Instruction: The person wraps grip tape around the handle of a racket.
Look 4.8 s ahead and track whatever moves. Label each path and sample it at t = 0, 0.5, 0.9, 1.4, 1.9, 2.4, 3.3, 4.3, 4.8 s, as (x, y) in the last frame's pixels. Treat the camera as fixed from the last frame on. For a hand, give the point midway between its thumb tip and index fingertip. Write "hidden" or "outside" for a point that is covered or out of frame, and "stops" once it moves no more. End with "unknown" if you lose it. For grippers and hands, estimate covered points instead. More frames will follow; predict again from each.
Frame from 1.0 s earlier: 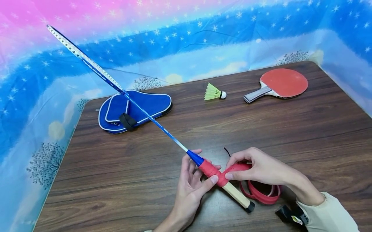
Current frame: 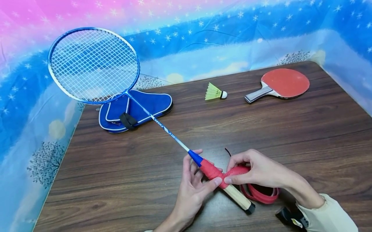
blue and white badminton racket: (148, 113) (152, 112) (150, 111) (152, 112) (148, 115) (147, 114) (146, 118) (141, 118) (139, 118)

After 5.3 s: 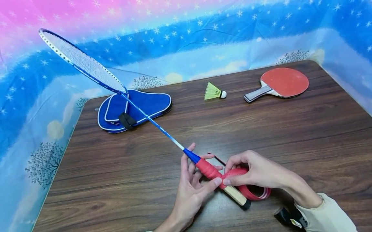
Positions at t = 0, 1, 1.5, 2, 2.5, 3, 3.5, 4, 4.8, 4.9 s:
blue and white badminton racket: (145, 116) (138, 116) (140, 112) (140, 115) (139, 122) (138, 119) (137, 121) (137, 121) (134, 123) (135, 122)

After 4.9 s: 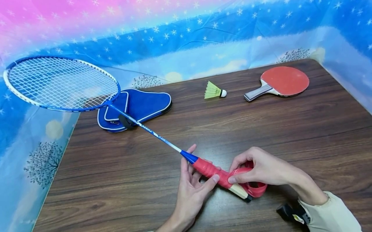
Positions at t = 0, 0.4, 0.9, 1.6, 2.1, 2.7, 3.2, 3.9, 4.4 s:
blue and white badminton racket: (134, 121) (132, 122) (131, 122) (133, 120) (133, 121) (127, 125) (134, 116) (135, 114) (138, 113)

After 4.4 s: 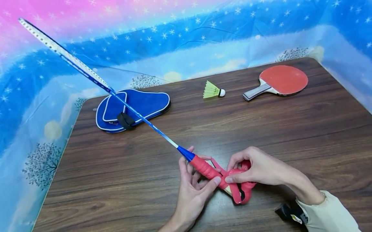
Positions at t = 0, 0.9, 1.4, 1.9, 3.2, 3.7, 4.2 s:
blue and white badminton racket: (136, 113) (132, 115) (126, 120) (119, 122) (122, 124) (124, 122) (120, 124)
red grip tape: (235, 175) (236, 180) (235, 178) (234, 178) (241, 168) (234, 174) (236, 171)
right hand: (224, 176) (226, 181) (226, 181) (226, 180) (258, 130) (215, 168) (222, 173)

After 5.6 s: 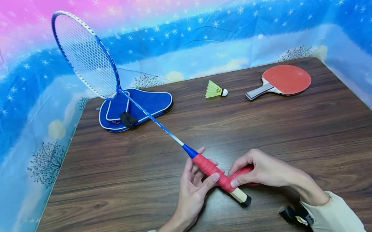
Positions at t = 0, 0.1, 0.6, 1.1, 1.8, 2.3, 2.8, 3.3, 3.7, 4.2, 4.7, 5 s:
blue and white badminton racket: (142, 110) (144, 111) (143, 111) (146, 114) (138, 113) (142, 118) (141, 121) (137, 118) (138, 119) stops

